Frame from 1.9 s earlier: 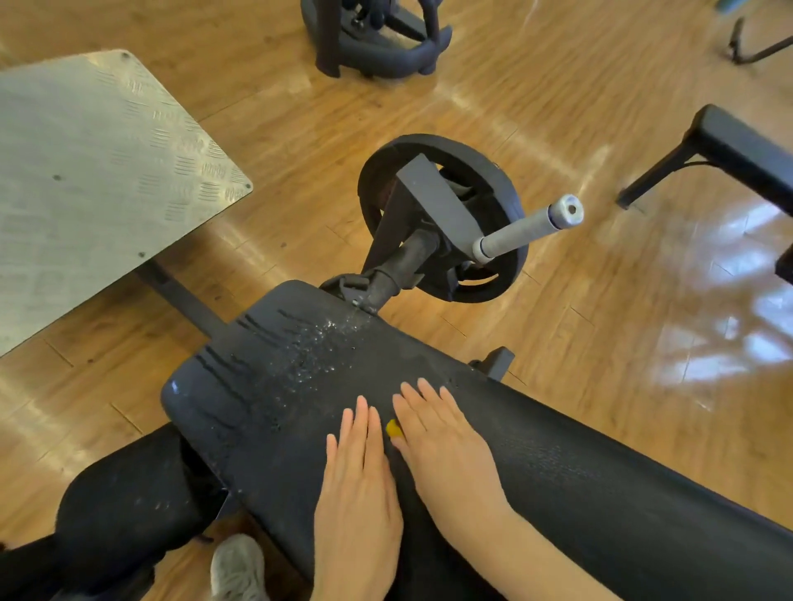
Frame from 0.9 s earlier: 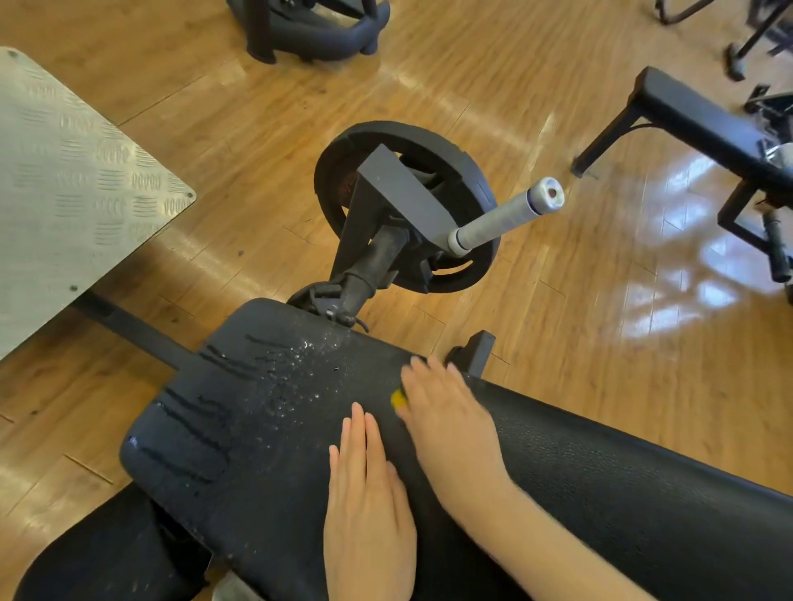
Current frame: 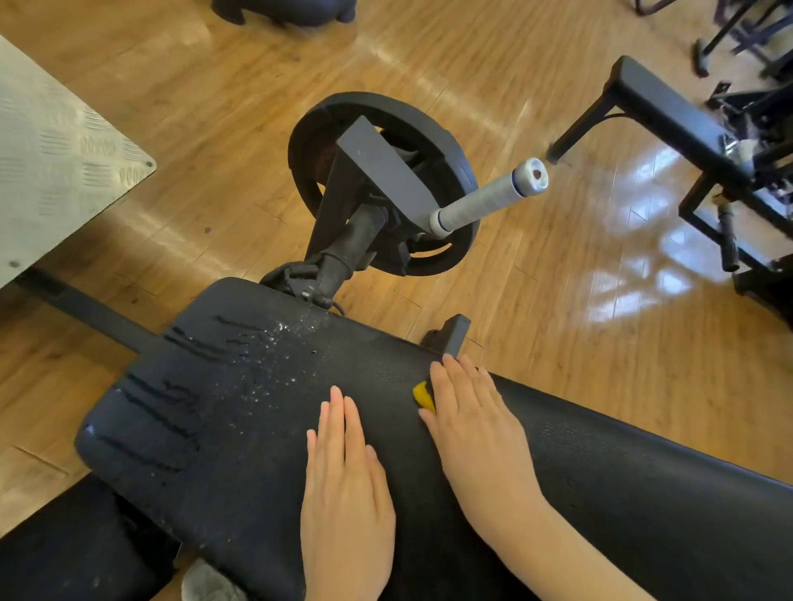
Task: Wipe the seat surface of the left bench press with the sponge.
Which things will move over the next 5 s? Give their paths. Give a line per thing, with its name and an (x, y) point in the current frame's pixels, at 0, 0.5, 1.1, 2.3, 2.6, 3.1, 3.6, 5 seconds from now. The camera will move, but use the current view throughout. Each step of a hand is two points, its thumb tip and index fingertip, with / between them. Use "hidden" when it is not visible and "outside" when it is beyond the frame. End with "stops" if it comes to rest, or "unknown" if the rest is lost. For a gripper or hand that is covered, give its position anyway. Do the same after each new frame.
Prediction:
yellow sponge: (424, 395) (409, 331) (355, 360) (311, 312) (293, 340) (327, 411) (279, 385) (272, 464)
left hand: (363, 448)/(340, 400) (364, 449)/(346, 398) (358, 434)/(343, 401) (358, 473)/(318, 423) (345, 478)/(303, 428) (343, 481)/(299, 434) (331, 483)/(291, 449) (274, 518)/(223, 491)
right hand: (425, 421)/(447, 379) (400, 327)/(414, 329) (356, 376)/(362, 352) (305, 313)/(315, 302) (288, 339)/(292, 312) (328, 414)/(309, 380) (272, 379)/(258, 349) (268, 459)/(240, 426)

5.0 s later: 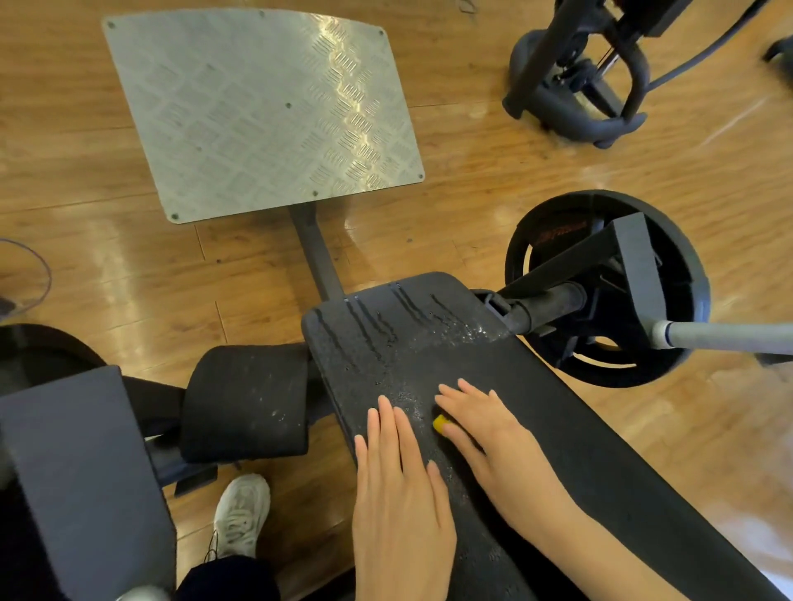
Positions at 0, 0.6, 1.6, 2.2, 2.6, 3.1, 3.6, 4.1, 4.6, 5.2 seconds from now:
yellow sponge: (441, 423) (389, 404) (345, 408) (329, 433) (331, 415) (334, 393) (362, 380) (380, 344) (417, 376) (431, 323)
left hand: (418, 466)/(385, 417) (399, 475)/(366, 423) (388, 490)/(335, 465) (399, 510)/(327, 471) (403, 517)/(337, 464) (393, 478)/(355, 421) (402, 492)/(359, 427) (401, 416)/(376, 382) (407, 432)/(379, 385) (420, 390)/(402, 353)
right hand: (444, 416)/(433, 377) (395, 398)/(383, 364) (346, 407)/(332, 379) (321, 425)/(307, 403) (315, 388)/(299, 364) (333, 386)/(326, 352) (365, 368)/(356, 337) (383, 338)/(380, 312) (416, 375)/(416, 342) (429, 320)/(433, 298)

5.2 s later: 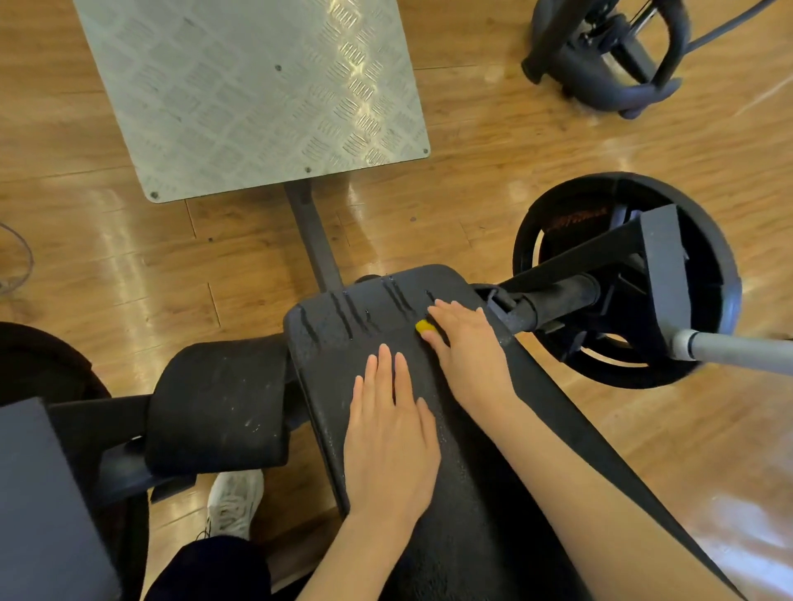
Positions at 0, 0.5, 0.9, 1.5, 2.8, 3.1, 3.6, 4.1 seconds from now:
yellow sponge: (425, 327) (459, 370) (477, 374) (441, 327) (515, 321) (520, 327) (458, 286) (443, 334)
left hand: (409, 403)/(392, 360) (417, 418)/(406, 365) (446, 384)/(426, 348) (442, 387)/(423, 349) (449, 382)/(428, 350) (447, 383)/(428, 352) (443, 373)/(414, 344) (430, 368)/(401, 353)
right hand: (424, 325)/(429, 298) (461, 377)/(466, 344) (474, 389)/(484, 358) (448, 323)/(448, 298) (507, 304)/(499, 301) (509, 302)/(505, 299) (457, 282)/(457, 284) (442, 338)/(447, 311)

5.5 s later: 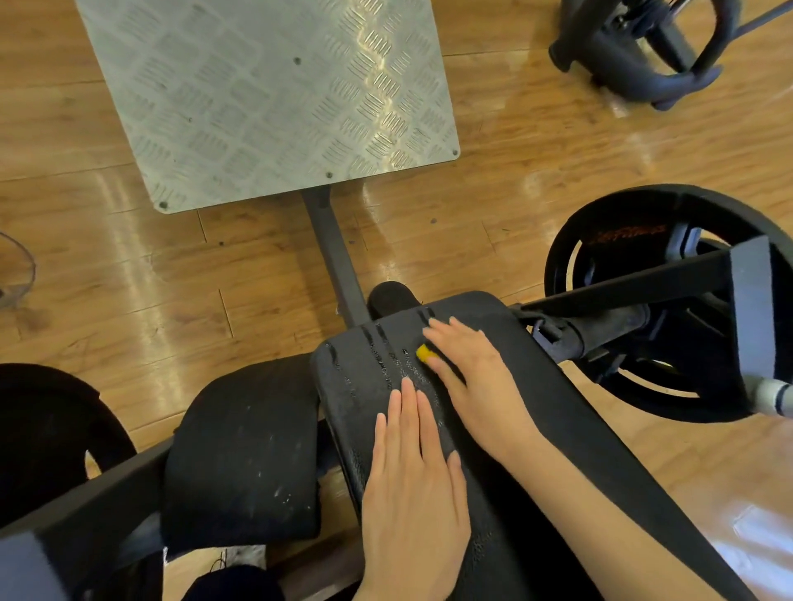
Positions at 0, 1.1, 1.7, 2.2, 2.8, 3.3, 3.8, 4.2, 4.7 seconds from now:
yellow sponge: (425, 353) (361, 370) (319, 363) (316, 349) (325, 330) (353, 343) (368, 335) (383, 316) (396, 306)
left hand: (444, 456)/(408, 402) (407, 491)/(357, 427) (413, 501)/(356, 432) (407, 483)/(366, 429) (372, 423)/(329, 378) (381, 417)/(336, 373) (381, 415)/(339, 371) (382, 376)/(359, 341) (387, 370)/(363, 337)
right hand: (429, 354)/(421, 325) (363, 370)/(353, 340) (320, 358)/(309, 335) (298, 356)/(297, 343) (312, 319)/(317, 323) (351, 345)/(351, 327) (371, 333)/(376, 317) (386, 316)/(393, 305) (399, 308)/(403, 295)

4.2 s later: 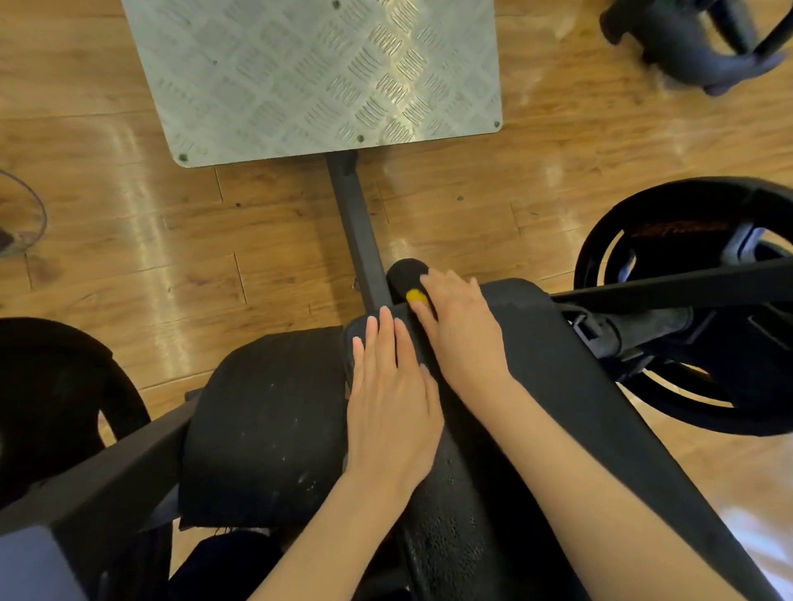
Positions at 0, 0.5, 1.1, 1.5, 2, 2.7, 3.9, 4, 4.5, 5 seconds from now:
yellow sponge: (416, 297) (431, 288) (461, 274) (482, 269) (506, 308) (540, 301) hidden hidden hidden hidden
left hand: (415, 363)/(391, 323) (421, 357)/(394, 319) (441, 340)/(412, 302) (441, 343)/(413, 303) (442, 343)/(415, 301) (450, 339)/(420, 293) outside outside outside unknown
right hand: (421, 299)/(427, 287) (435, 291)/(439, 277) (459, 274)/(463, 279) (479, 265)/(482, 269) (506, 314)/(515, 291) (536, 301)/(546, 293) outside outside outside unknown

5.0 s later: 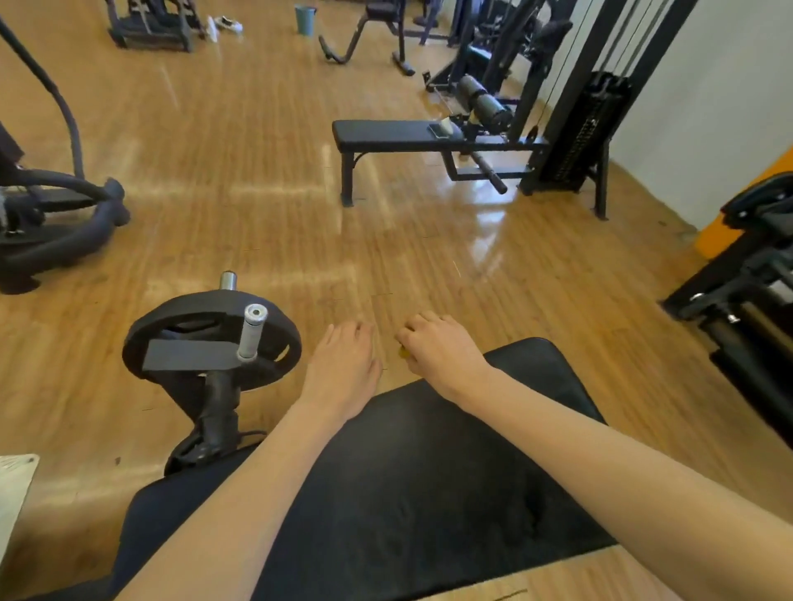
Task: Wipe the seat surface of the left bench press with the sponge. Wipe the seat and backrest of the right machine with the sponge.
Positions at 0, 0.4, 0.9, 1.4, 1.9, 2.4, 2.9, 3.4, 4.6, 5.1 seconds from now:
yellow sponge: (404, 353) (583, 344) outside outside outside outside outside outside outside hidden
left hand: (379, 346)/(374, 310) (556, 337)/(550, 300) outside outside outside outside outside outside outside unknown
right hand: (408, 343)/(399, 336) (593, 341)/(585, 325) outside outside outside outside outside outside outside unknown

